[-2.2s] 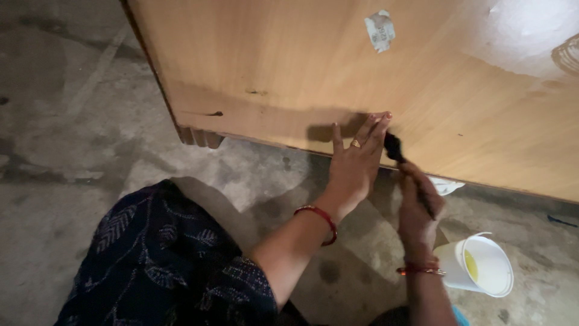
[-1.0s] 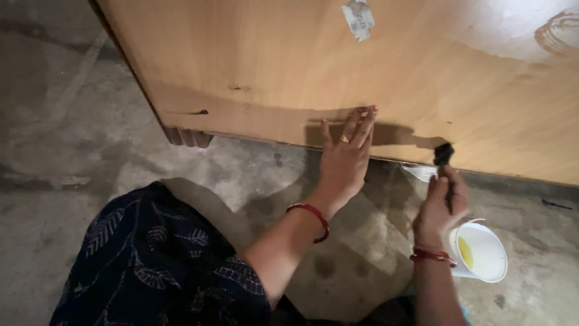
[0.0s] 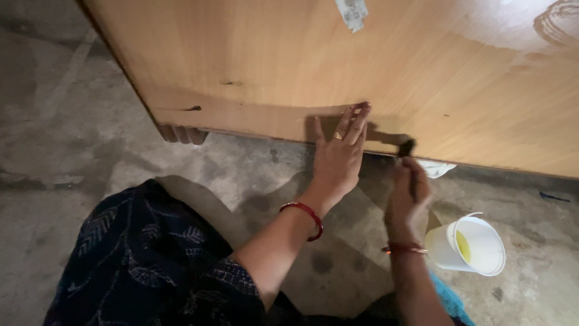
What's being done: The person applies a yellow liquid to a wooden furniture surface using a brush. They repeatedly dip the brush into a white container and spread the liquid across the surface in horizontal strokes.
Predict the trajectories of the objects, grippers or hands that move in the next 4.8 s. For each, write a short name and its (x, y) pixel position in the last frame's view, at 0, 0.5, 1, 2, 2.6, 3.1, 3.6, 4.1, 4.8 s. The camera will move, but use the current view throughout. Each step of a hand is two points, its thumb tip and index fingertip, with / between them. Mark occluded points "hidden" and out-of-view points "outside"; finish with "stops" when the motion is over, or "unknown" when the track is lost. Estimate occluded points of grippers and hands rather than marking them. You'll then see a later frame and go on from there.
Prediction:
black brush: (410, 168) (392, 169) (384, 174) (390, 176) (381, 173) (411, 175) (410, 177) (367, 168) (397, 170)
left hand: (350, 159)/(365, 122) (347, 164)/(357, 132) (347, 174)/(354, 147) (350, 171)/(350, 149) (351, 172)/(351, 146) (351, 166)/(351, 143) (351, 170)/(351, 145) (350, 182)/(349, 148) (349, 185)/(350, 144)
right hand: (404, 168)/(404, 160) (394, 174)/(392, 164) (383, 176)/(381, 167) (391, 179)/(390, 169) (383, 177)/(382, 167) (404, 184)/(406, 173) (406, 178)/(407, 169) (368, 173)/(366, 162) (390, 171)/(389, 165)

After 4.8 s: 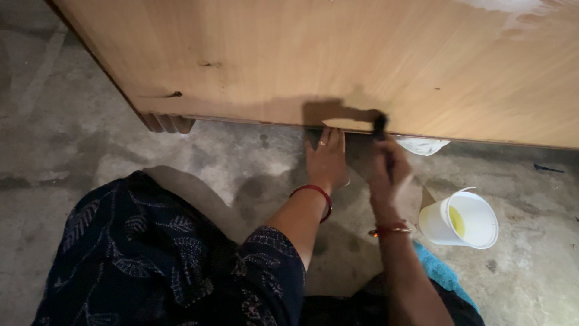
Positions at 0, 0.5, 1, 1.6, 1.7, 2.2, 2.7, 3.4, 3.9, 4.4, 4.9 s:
black brush: (385, 149) (433, 150) (354, 143) (397, 143) (368, 142) (442, 146) (363, 146) (378, 137) (444, 146) (371, 146) (400, 152)
left hand: (339, 167)/(339, 125) (339, 170)/(338, 128) (338, 159)/(338, 129) (339, 159)/(339, 122) (339, 170)/(337, 128) (341, 173)/(338, 127) (348, 154)/(341, 131) (349, 158)/(342, 132) (351, 158)/(345, 140) (347, 141)/(346, 134) (346, 160)/(343, 143)
right hand: (379, 150)/(377, 144) (427, 147)/(425, 144) (353, 151)/(349, 148) (393, 148)/(391, 142) (361, 143)/(361, 137) (438, 147)/(440, 141) (360, 149)/(358, 141) (374, 139)/(374, 130) (439, 146)/(441, 135) (367, 150)/(365, 142) (394, 155)/(395, 145)

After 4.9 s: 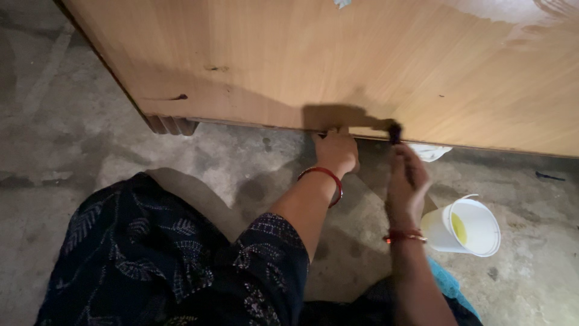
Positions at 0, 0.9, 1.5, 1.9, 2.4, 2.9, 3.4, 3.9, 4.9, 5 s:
black brush: (403, 155) (382, 154) (338, 153) (308, 150) (259, 145) (218, 132) (215, 132) (174, 132) (239, 146) (228, 148)
left hand: (348, 162)/(346, 145) (350, 150)/(350, 145) (305, 175)/(299, 133) (287, 158)/(279, 122) (257, 146)/(243, 120) (223, 139)/(203, 112) (207, 137)/(185, 111) (180, 120)/(171, 107) (166, 116)/(159, 105) (178, 121)/(178, 114)
right hand: (397, 157)/(398, 147) (379, 157)/(378, 149) (334, 154)/(335, 145) (305, 151)/(304, 141) (257, 146)/(253, 137) (217, 134)/(212, 126) (216, 133)/(211, 126) (176, 134)/(169, 127) (237, 148)/(238, 138) (223, 148)/(226, 136)

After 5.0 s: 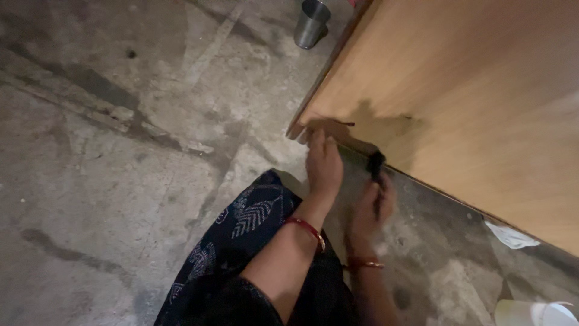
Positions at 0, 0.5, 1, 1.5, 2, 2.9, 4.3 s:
black brush: (376, 184) (341, 158) (341, 163) (379, 175) (387, 168) (362, 160) (386, 169)
left hand: (330, 140)/(323, 131) (325, 133)/(319, 117) (314, 128)/(325, 130) (352, 144)/(354, 136) (344, 138)/(341, 124) (341, 136)/(341, 123) (377, 155)/(382, 153)
right hand: (374, 182)/(378, 172) (344, 164)/(343, 152) (341, 172)/(342, 159) (376, 175)/(378, 166) (384, 168)/(384, 160) (363, 163)/(361, 153) (381, 170)/(384, 157)

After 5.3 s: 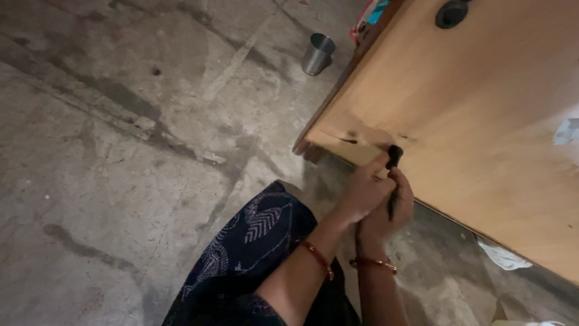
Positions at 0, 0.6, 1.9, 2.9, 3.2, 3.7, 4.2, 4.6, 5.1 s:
black brush: (394, 181) (367, 163) (372, 160) (367, 143) (379, 137) (451, 175) (363, 130) (451, 169) (389, 137)
left hand: (392, 180)/(391, 154) (364, 166)/(359, 141) (371, 154)/(356, 127) (375, 133)/(362, 100) (388, 138)/(368, 114) (460, 188)/(452, 166) (382, 121)/(352, 82) (465, 179)/(456, 153) (406, 133)/(389, 94)
right hand: (386, 177)/(392, 167) (366, 165)/(366, 153) (368, 161)/(374, 147) (360, 141)/(363, 128) (375, 140)/(375, 126) (440, 173)/(453, 162) (354, 136)/(356, 117) (443, 165)/(454, 152) (378, 139)/(389, 121)

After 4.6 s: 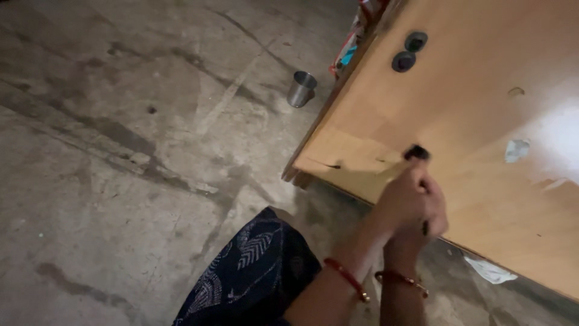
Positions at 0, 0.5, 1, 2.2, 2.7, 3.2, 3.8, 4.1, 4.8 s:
black brush: (422, 188) (363, 163) (382, 163) (397, 181) (370, 170) (389, 173) (407, 188) (390, 182) (378, 171)
left hand: (435, 196)/(426, 173) (376, 158)/(360, 123) (388, 146)/(373, 124) (405, 182)/(397, 152) (365, 155)/(367, 131) (362, 126)/(334, 105) (367, 127)/(344, 114) (364, 134)/(338, 116) (358, 151)/(344, 114)
right hand: (413, 185)/(421, 173) (352, 165)/(361, 148) (377, 166)/(384, 151) (387, 181)/(394, 172) (366, 169)/(370, 159) (388, 172)/(390, 161) (405, 186)/(404, 175) (387, 184)/(384, 173) (380, 172)/(377, 162)

